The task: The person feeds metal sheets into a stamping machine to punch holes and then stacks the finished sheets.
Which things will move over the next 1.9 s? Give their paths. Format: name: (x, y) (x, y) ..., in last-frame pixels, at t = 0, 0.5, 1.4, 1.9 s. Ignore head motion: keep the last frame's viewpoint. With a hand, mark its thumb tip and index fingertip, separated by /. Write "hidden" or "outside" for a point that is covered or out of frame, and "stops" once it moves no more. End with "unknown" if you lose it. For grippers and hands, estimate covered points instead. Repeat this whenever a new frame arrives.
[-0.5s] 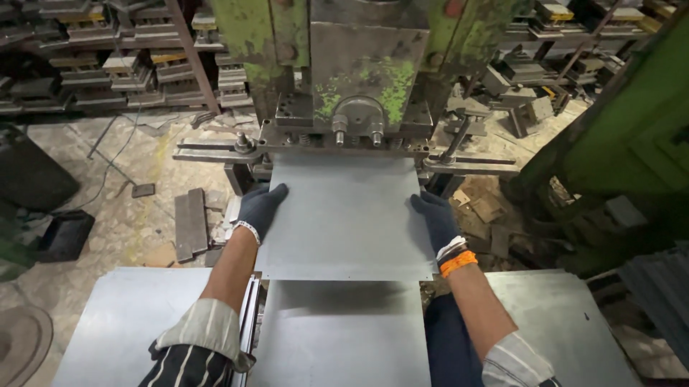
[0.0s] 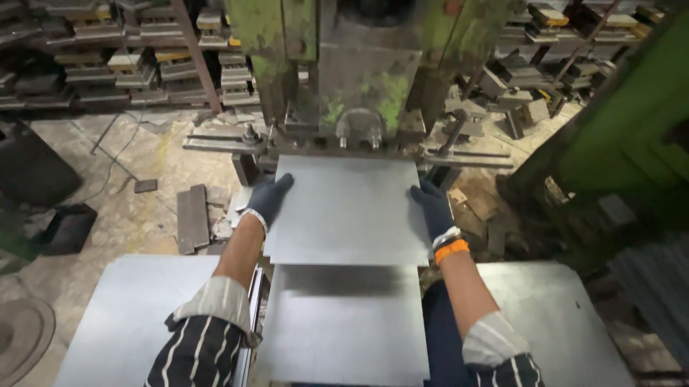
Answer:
metal sheet with punched keyholes: (347, 207) (344, 297) (522, 313) (522, 313)
small bunch of blank metal sheets: (151, 326) (151, 326) (175, 357) (152, 349)
left hand: (290, 176)/(292, 180) (284, 282)/(282, 269) (88, 296)/(44, 282) (170, 349)/(134, 339)
right hand: (412, 187)/(408, 181) (409, 279)/(406, 273) (229, 343)/(218, 338) (222, 380)/(212, 356)

